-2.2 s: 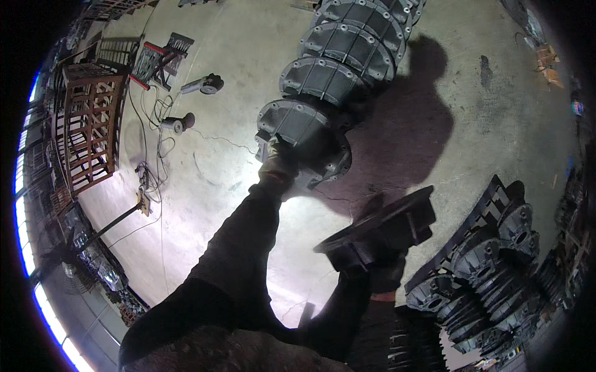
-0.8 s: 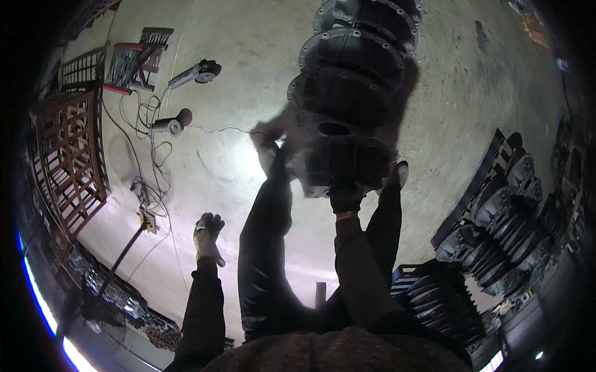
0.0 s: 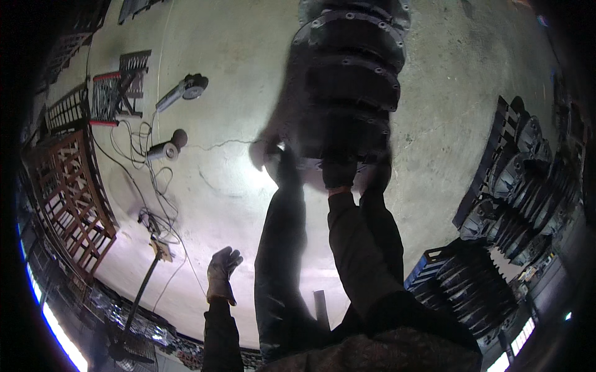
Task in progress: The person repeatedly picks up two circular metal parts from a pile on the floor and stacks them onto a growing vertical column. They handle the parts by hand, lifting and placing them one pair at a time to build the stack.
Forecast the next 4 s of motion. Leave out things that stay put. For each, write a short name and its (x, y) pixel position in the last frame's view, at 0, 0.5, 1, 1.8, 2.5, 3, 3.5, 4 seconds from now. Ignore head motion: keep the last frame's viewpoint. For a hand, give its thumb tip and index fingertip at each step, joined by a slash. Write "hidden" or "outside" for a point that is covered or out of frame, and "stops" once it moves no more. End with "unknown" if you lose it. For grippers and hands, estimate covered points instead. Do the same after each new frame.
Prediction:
left hand: (220, 250)/(227, 247) (219, 274)/(223, 262) (253, 224)/(252, 188) (371, 296)/(369, 294) (429, 270)/(427, 261) (440, 294)/(439, 286) (477, 307)/(476, 302) (492, 344)/(493, 346)
right hand: (340, 148)/(333, 141) (385, 230)/(381, 221) (375, 322)/(374, 319) (351, 329)/(351, 325) (367, 337)/(366, 331) (394, 332)/(395, 327) (438, 356)/(439, 353) (455, 357)/(451, 358)

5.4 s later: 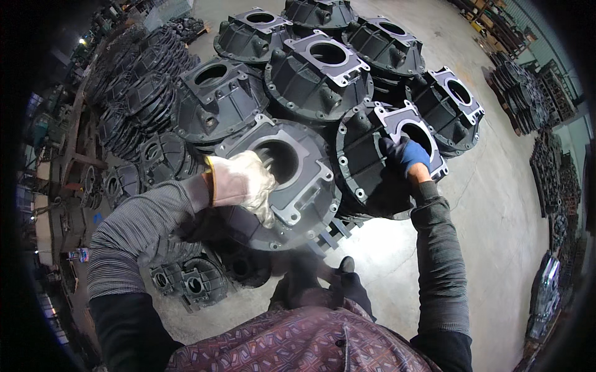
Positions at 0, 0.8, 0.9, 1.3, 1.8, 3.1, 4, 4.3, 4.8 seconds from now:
dark gray cast metal bell housing: (272, 181) (272, 183) (275, 185) (271, 185) (282, 236) outside outside outside outside
dark gray cast metal bell housing: (387, 158) (387, 157) (387, 158) (388, 158) (391, 160) (416, 277) (315, 367) outside outside
left hand: (267, 223)/(250, 194) (270, 229)/(255, 203) (269, 224)/(255, 200) (273, 228)/(261, 204) (271, 276)/(262, 269) outside outside outside outside
right hand: (384, 141)/(398, 146) (385, 143)/(399, 146) (385, 141)/(399, 145) (385, 141)/(399, 146) (380, 137)/(393, 139) (414, 218)/(394, 215) (304, 344)/(295, 337) outside outside

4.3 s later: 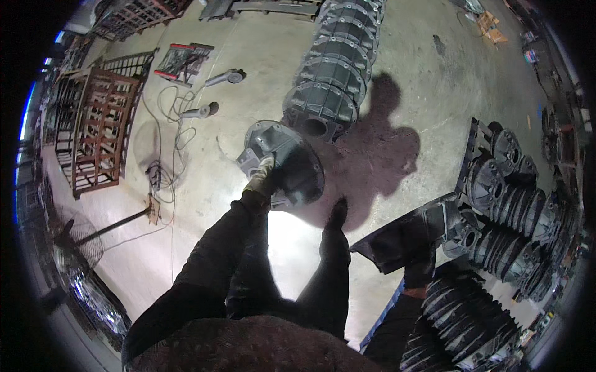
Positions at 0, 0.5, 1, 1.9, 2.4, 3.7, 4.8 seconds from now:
dark gray cast metal bell housing: (284, 165) (304, 149) (307, 142) (311, 137) stops
dark gray cast metal bell housing: (406, 237) (330, 212) (326, 213) (298, 183) (299, 173) stops
left hand: (279, 170)/(279, 160) (302, 167)/(307, 155) (307, 163)/(310, 155) (189, 199)/(194, 203) (198, 213)/(200, 213) (319, 241)/(323, 243) (392, 331)/(390, 327)
right hand: (428, 249)/(424, 235) (346, 218)/(338, 211) (338, 217)/(331, 212) (310, 183)/(310, 179) (295, 180)/(297, 176) (333, 304)/(336, 299) (331, 367)/(332, 364)

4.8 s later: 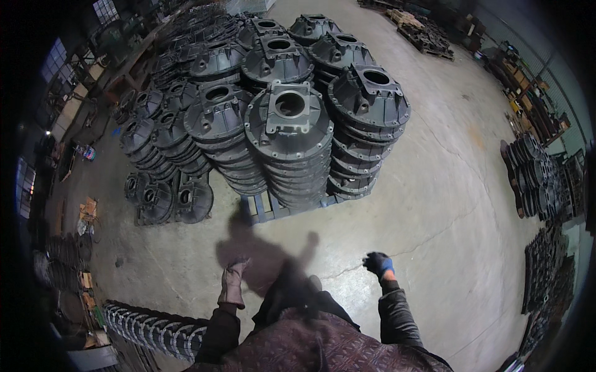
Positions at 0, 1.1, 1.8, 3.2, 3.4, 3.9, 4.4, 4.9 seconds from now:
dark gray cast metal bell housing: (369, 99) (365, 101) (381, 98) (423, 240) (416, 246) (420, 258) (422, 241) (416, 244)
dark gray cast metal bell housing: (289, 121) (291, 114) (294, 115) (304, 112) (304, 112) (304, 112) (304, 112) (290, 117)
left hand: (241, 260)/(246, 256) (309, 114)/(299, 115) (308, 117)/(299, 119) (361, 100)/(363, 96) (354, 102)/(355, 99) (362, 104)/(361, 103) (320, 80)/(322, 74) (267, 121)/(283, 107)
right hand: (367, 258)/(363, 258) (352, 90)/(355, 95) (393, 89)/(390, 92) (434, 236)/(432, 236) (426, 244)/(425, 244) (428, 251)/(426, 250) (435, 230)/(427, 235) (429, 231)/(421, 234)

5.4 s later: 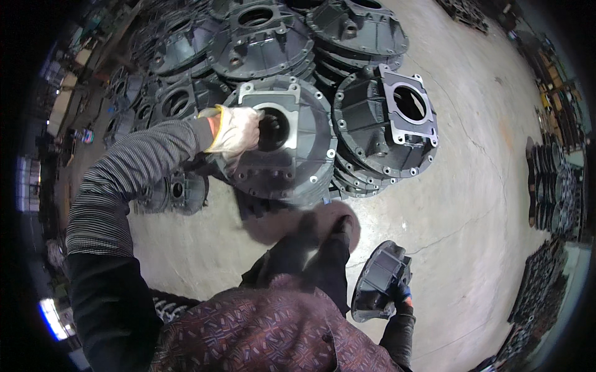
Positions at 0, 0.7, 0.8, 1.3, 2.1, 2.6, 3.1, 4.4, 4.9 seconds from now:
dark gray cast metal bell housing: (381, 282) (388, 294) (392, 289) (399, 286) (280, 319) (210, 317) (220, 352) (241, 346) (234, 349)
dark gray cast metal bell housing: (277, 139) (266, 199) (269, 221) (257, 326) outside (233, 362) (235, 334) (225, 334) (225, 334)
left hand: (250, 146)/(247, 141) (242, 221)/(240, 212) (243, 247)/(237, 241) (256, 338)/(251, 333) outside (233, 368)/(231, 366) (240, 335)/(236, 333) outside outside
right hand: (392, 284)/(391, 282) (404, 289)/(402, 286) (402, 288)/(401, 284) (411, 271)/(408, 266) (297, 282)/(297, 277) (218, 289)/(219, 287) (233, 331)/(236, 332) (254, 325)/(254, 325) (249, 332)/(247, 334)

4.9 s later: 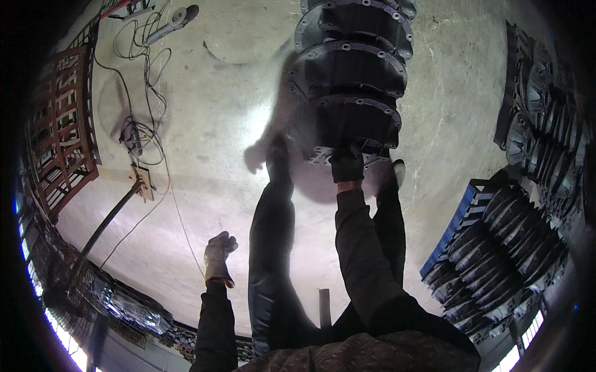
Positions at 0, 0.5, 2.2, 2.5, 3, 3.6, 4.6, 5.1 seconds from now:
dark gray cast metal bell housing: (345, 128) (342, 127) (346, 139) (346, 139) (347, 129) (344, 129) (356, 153) (356, 153)
left hand: (221, 235)/(225, 233) (221, 224)/(225, 222) (214, 303)/(217, 308) (221, 311)/(224, 313) (231, 318)/(230, 318) (226, 312)/(224, 310) (217, 280)/(221, 264) (387, 352)/(394, 349)
right hand: (353, 147)/(350, 142) (351, 150)/(344, 145) (384, 283)/(375, 271) (376, 232)/(364, 224) (359, 150)/(344, 145) (356, 143)/(350, 135) (378, 290)/(372, 282) (345, 322)/(344, 317)

